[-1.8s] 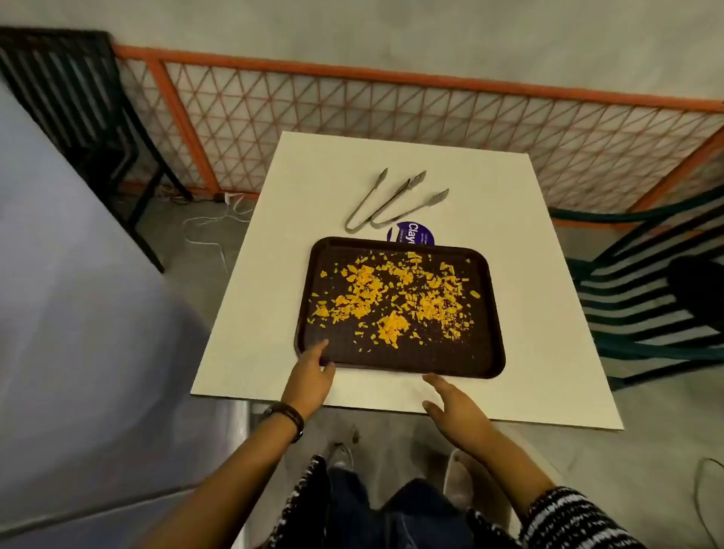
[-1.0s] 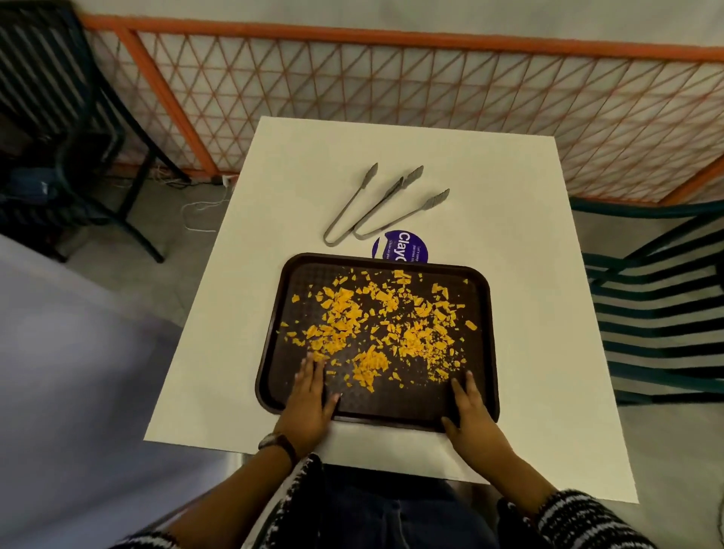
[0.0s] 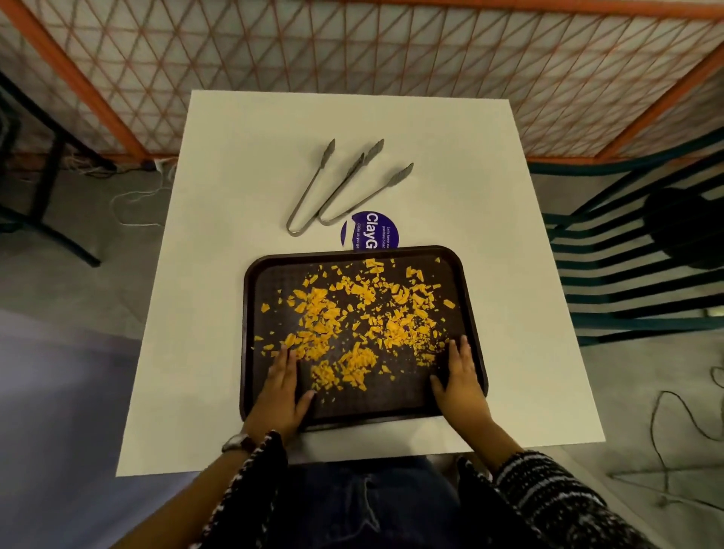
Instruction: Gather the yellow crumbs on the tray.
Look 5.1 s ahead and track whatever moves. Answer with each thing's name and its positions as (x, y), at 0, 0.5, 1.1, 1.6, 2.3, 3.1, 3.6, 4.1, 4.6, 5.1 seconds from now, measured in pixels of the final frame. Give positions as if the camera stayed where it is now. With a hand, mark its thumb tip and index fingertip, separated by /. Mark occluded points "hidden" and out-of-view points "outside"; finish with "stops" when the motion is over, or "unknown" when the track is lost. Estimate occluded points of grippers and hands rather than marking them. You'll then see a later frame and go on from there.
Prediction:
left hand: (315, 385)/(288, 345) (290, 371)/(261, 338) (322, 387)/(298, 343) (281, 344)/(250, 313) (329, 387)/(305, 345) (330, 363)/(299, 331) (284, 331)/(252, 303) (299, 329)/(257, 309) (319, 342)/(294, 305) (335, 333)/(313, 297)
right hand: (432, 374)/(453, 338) (378, 386)/(405, 346) (408, 359)/(437, 331) (356, 398)/(378, 354) (414, 354)/(438, 326) (395, 397)/(423, 363) (371, 417)/(384, 369) stops

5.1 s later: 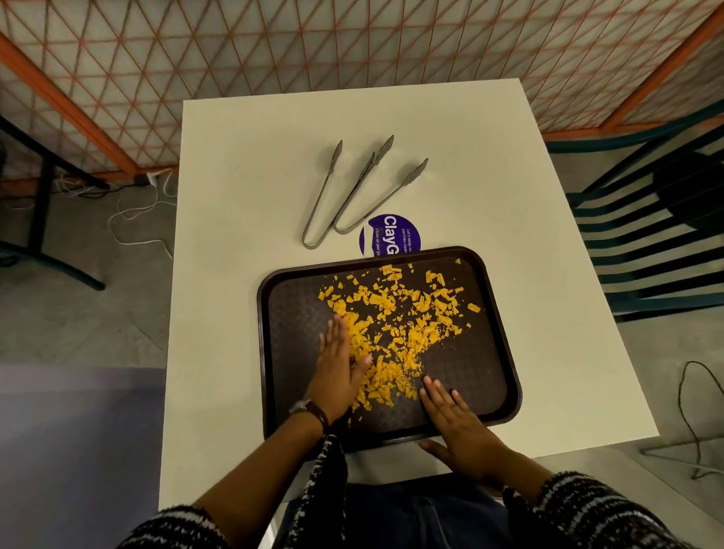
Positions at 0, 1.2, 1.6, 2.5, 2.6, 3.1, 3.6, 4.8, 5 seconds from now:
yellow crumbs: (391, 331) (399, 334) (390, 336) (384, 340) (385, 338) (382, 340) (379, 343) stops
left hand: (369, 351)/(341, 315) (385, 313)/(360, 280) (328, 347)/(310, 317) (328, 347)/(310, 318) (326, 347)/(310, 318) stops
right hand: (419, 432)/(426, 383) (416, 443)/(423, 383) (441, 382)/(453, 336) (419, 346)/(437, 307) (403, 365)/(412, 322) (404, 340)/(419, 299) (432, 289)/(454, 263) (392, 301)/(393, 267) (386, 324)/(379, 288)

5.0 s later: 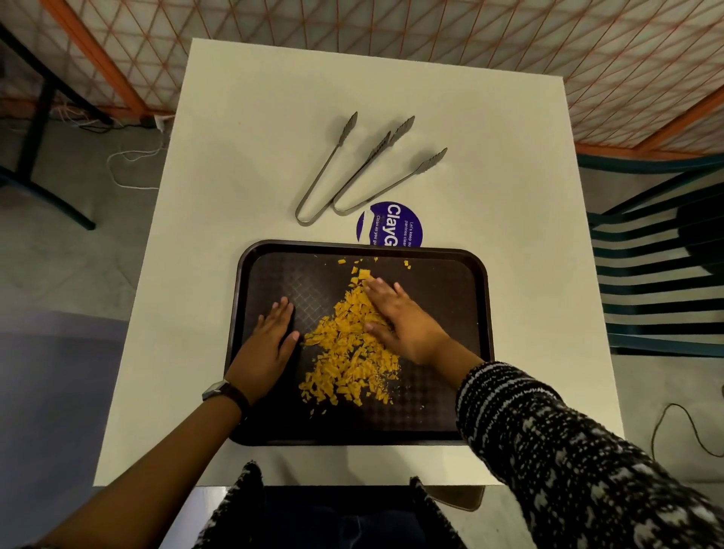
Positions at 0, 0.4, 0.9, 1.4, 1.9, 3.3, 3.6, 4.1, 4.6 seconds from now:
yellow crumbs: (353, 343) (353, 342) (348, 352) (346, 356) (346, 359) (357, 346) (358, 348) (356, 348) (356, 338)
left hand: (296, 330)/(290, 300) (296, 330)/(290, 300) (297, 330)/(290, 300) (296, 331)/(290, 300) (297, 330)/(290, 300) (357, 330)/(351, 295) (336, 351)/(318, 315) (334, 341)/(326, 304) (289, 340)/(279, 306)
right hand: (368, 320)/(368, 281) (371, 312)/(376, 276) (353, 308)/(350, 279) (343, 303)/(341, 279) (336, 323)/(329, 297) (360, 332)/(370, 303) (401, 353)/(413, 329) (357, 375)/(386, 326) (327, 376)/(328, 333)

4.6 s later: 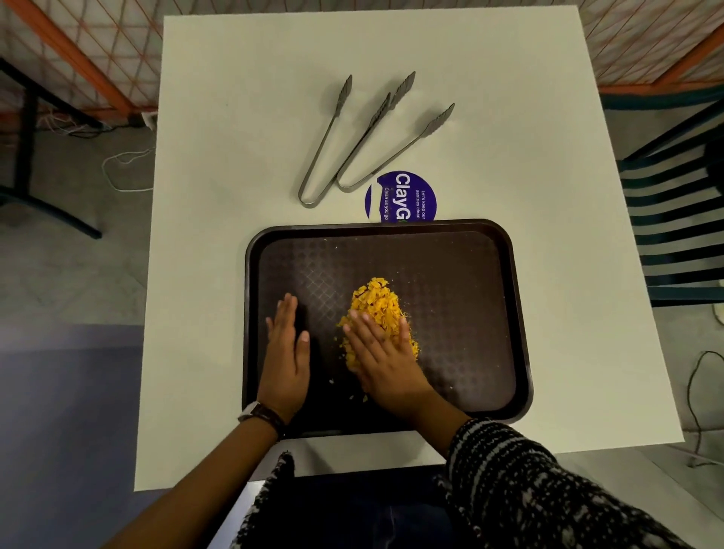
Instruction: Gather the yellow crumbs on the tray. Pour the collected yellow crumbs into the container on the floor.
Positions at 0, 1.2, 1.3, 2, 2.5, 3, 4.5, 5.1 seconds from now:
yellow crumbs: (378, 320) (371, 326) (373, 329) (383, 330) (383, 322) (371, 304) (537, 381) (553, 475)
left hand: (308, 330)/(294, 296) (338, 335)/(328, 300) (339, 333)/(330, 299) (371, 299)/(362, 264) (387, 310)/(394, 287) (382, 298)/(385, 278) (627, 442)/(653, 434) (602, 486)/(611, 486)
right hand: (351, 362)/(349, 318) (367, 381)/(386, 312) (380, 397)/(395, 322) (405, 344)/(425, 314) (381, 338)/(408, 312) (382, 297)/(385, 279) (641, 430)/(619, 412) (595, 477)/(583, 470)

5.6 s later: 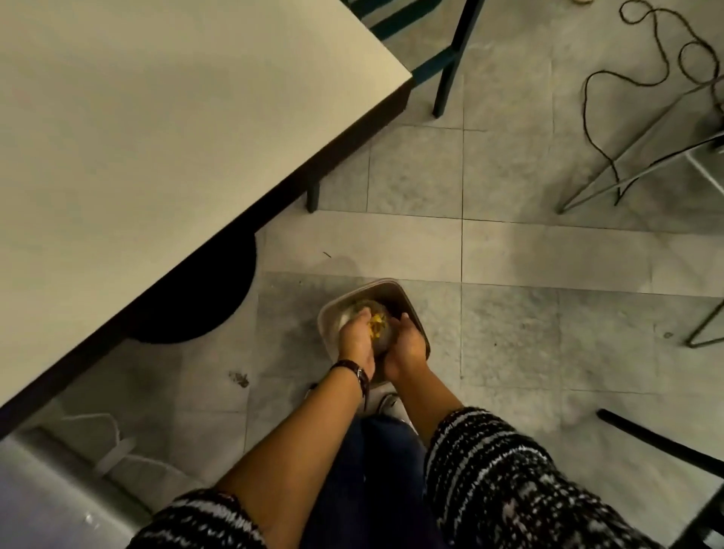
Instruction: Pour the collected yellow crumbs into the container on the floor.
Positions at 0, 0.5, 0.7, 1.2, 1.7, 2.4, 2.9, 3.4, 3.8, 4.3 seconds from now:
yellow crumbs: (377, 326) outside outside outside outside outside outside outside outside outside
left hand: (371, 310)/(376, 312) (398, 323)/(402, 332) (431, 319)/(435, 322) unknown
right hand: (402, 314)/(379, 318) (480, 285)/(432, 280) (483, 272)/(415, 253) unknown

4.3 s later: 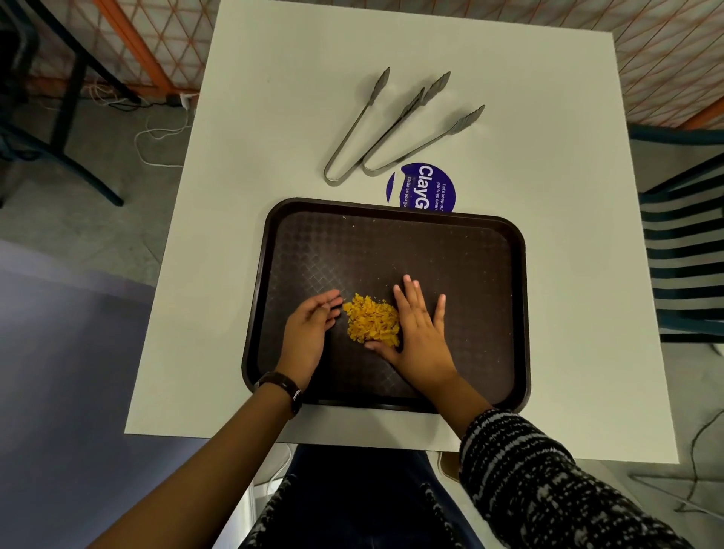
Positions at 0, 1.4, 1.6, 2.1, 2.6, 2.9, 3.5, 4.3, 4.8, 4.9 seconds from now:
yellow crumbs: (371, 320) (345, 311) (334, 308) (332, 308) (370, 281) (364, 259) (460, 361) (463, 439) (457, 435) (457, 435)
left hand: (328, 304)/(338, 291) (331, 287)/(344, 281) (322, 290)/(334, 281) (315, 288)/(327, 278) (324, 261)/(331, 250) (324, 247)/(331, 238) (520, 446)/(548, 459) (525, 482)/(533, 485) (558, 483)/(551, 484) (576, 489)/(568, 492)
right hand: (365, 337)/(396, 283) (346, 335)/(377, 286) (345, 329)/(349, 294) (371, 307)/(363, 296) (389, 256)/(379, 240) (375, 240)/(363, 230) (580, 440)/(569, 441) (549, 496)/(526, 482) (611, 514)/(573, 486) (601, 514)/(569, 488)

